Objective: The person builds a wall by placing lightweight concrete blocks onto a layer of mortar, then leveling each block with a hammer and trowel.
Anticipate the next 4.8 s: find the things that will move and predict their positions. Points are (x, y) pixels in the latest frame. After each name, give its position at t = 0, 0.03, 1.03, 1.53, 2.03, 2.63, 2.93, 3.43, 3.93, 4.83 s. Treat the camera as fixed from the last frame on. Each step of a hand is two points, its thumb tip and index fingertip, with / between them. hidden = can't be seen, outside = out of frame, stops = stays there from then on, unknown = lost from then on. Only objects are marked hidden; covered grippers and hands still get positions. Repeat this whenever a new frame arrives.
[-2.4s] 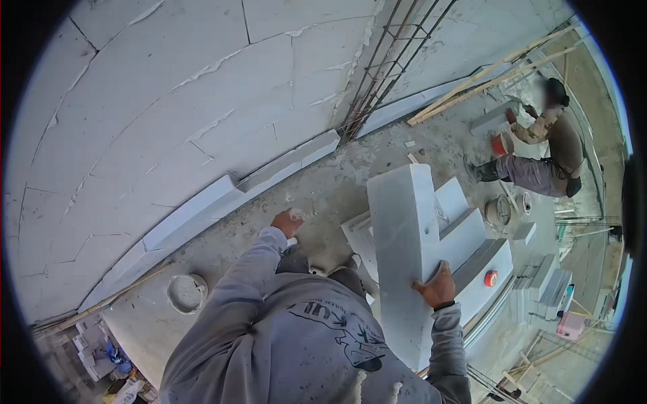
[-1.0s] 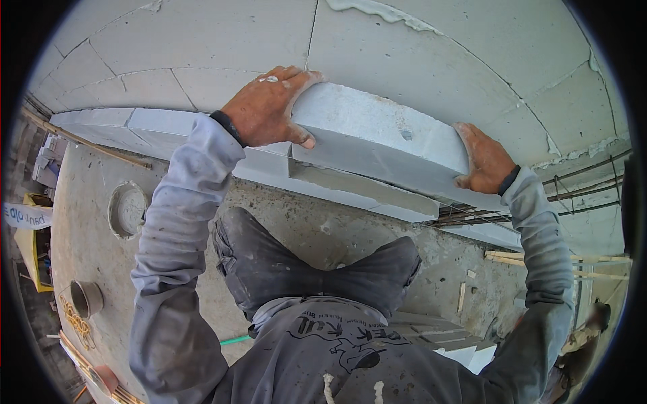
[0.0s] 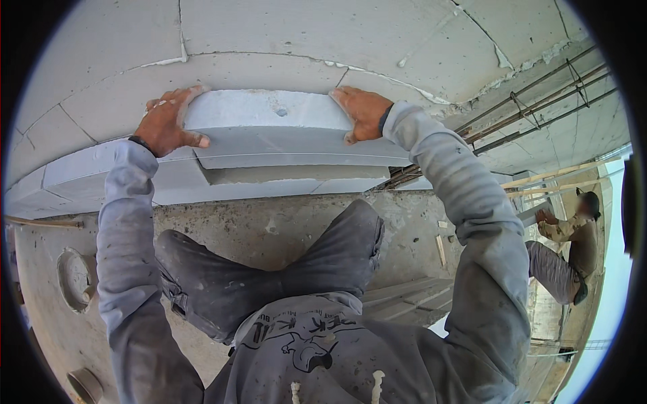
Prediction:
light grey concrete block with a small dent: (273, 123) (274, 123) (292, 147) (295, 155) (307, 157) stops
left hand: (202, 150)/(201, 90) (203, 150)/(202, 90) (214, 164)/(212, 113) (211, 171)/(208, 122) (207, 146)/(200, 119) (201, 131)/(194, 125) (204, 131)/(194, 126) (205, 130)/(197, 128) (204, 129)/(198, 126) (196, 128)/(191, 129)

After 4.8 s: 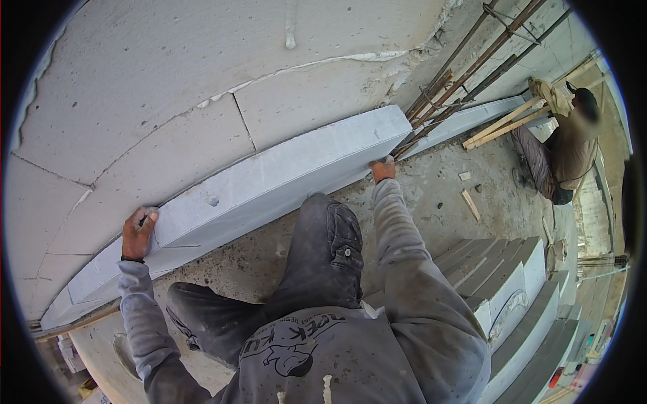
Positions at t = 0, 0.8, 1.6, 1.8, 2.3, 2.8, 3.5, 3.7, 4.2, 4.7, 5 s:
hammer with a green handle: hidden hidden hidden hidden hidden hidden (352, 351) (361, 333) (347, 352) (325, 152) (306, 186)
right hand: (370, 161)/(378, 154) (372, 163)/(381, 155) (354, 267)/(356, 268) (350, 309)/(350, 310) (338, 346)/(342, 347) (310, 360)/(314, 359) (341, 338)/(338, 341) (349, 336)/(351, 337) (379, 256)/(380, 258) (313, 154)/(326, 149) (280, 174)/(299, 164)

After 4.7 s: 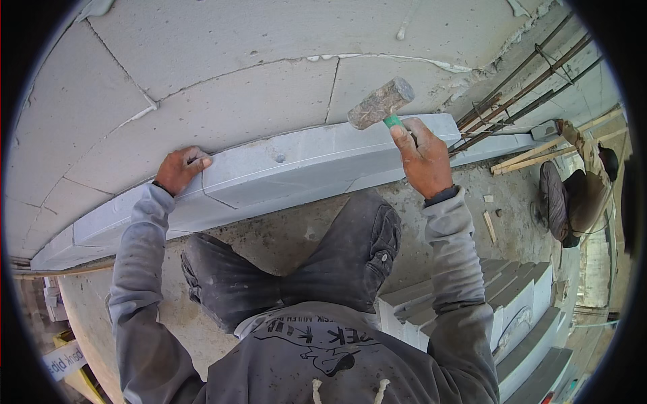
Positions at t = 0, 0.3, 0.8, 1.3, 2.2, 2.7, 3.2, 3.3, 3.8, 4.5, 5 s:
hammer with a green handle: (400, 133) (333, 150) (240, 155) (263, 161) (400, 149) (429, 167) (475, 172) (486, 175) (468, 225) (434, 284) (434, 284)
right hand: (397, 130)/(402, 131) (358, 143)/(372, 140) (332, 146)/(345, 136) (321, 144)/(333, 135) (334, 144)/(345, 139) (340, 146)/(352, 142) (369, 139)/(378, 137) (376, 143)/(384, 144) (418, 220)/(416, 227) (433, 173)/(436, 167) (413, 161)/(419, 152)

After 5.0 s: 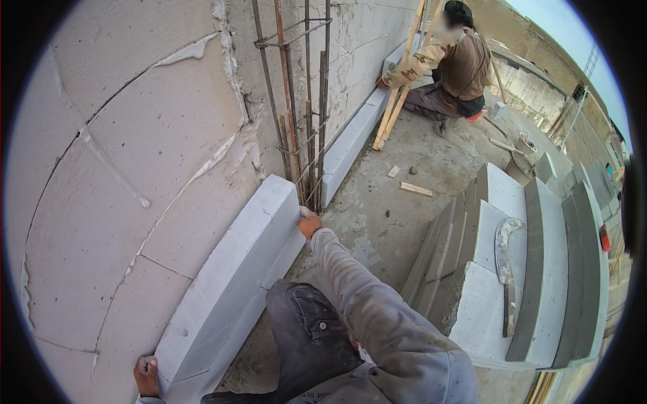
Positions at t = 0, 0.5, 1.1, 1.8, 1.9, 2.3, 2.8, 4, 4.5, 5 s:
curved sickle blade: (504, 267) (504, 267) (504, 267) (504, 267) (504, 267) (504, 267) (504, 267) (504, 267) (495, 260) (497, 233)
left hand: (153, 361)/(155, 365) (153, 362)/(154, 364) (152, 361)/(154, 363) (150, 367)/(142, 361) (158, 382)/(148, 371) (268, 345)/(272, 337) (268, 336)/(272, 331) (340, 378)/(329, 374) (438, 329)/(413, 328) (425, 355)/(399, 364)
right hand: (298, 221)/(297, 208) (297, 224)/(298, 208) (297, 230)/(301, 212) (273, 229)/(279, 193) (265, 237)/(274, 194) (259, 221)/(254, 211) (230, 250)/(221, 228) (517, 366)/(516, 363) (489, 302)/(499, 288) (499, 269)/(502, 260)

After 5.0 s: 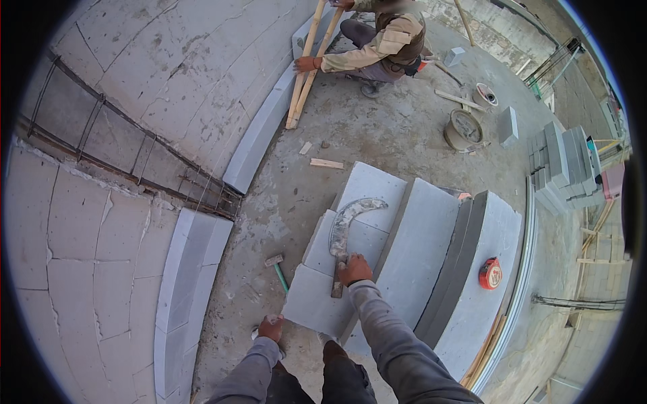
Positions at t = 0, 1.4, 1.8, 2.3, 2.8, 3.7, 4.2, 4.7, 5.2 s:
light grey concrete block: (409, 252) (375, 286) (325, 306) (311, 327) (276, 361) outside hidden hidden hidden
left hand: (283, 317)/(273, 319) (315, 343)/(328, 341) (252, 337)/(255, 334) (267, 333)/(266, 330) (232, 367)/(242, 356) outside outside outside outside
right hand: (343, 268)/(355, 258) (411, 193)/(426, 195) (405, 241)/(424, 211) (359, 302)/(338, 278) (320, 346)/(293, 320) outside unknown

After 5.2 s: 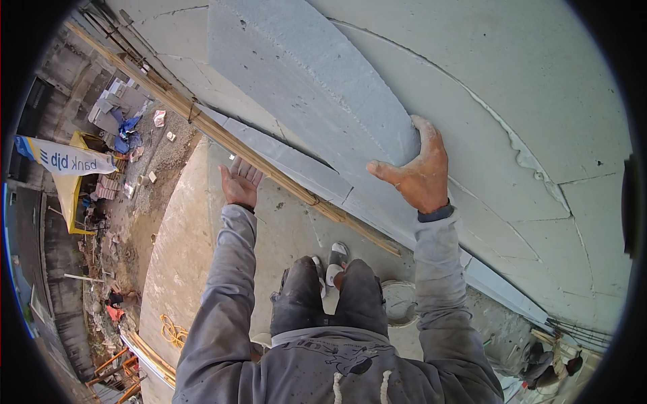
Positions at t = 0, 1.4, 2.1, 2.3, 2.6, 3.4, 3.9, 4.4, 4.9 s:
light grey concrete block: (308, 86) (363, 185) (460, 317) (457, 360) (435, 400) outside outside outside outside
left hand: (216, 165)/(236, 158) (263, 183)/(272, 189) (269, 239)/(265, 239) (357, 286)/(351, 283) (433, 297)/(423, 293) (499, 315)/(494, 310) (513, 323)/(507, 320) (537, 344)/(533, 340) (519, 349)/(515, 345)
right hand: (378, 162)/(417, 119) (350, 186)/(357, 155) (451, 323)/(469, 300) (447, 367)/(464, 353) (426, 402)/(440, 400) outside outside outside outside

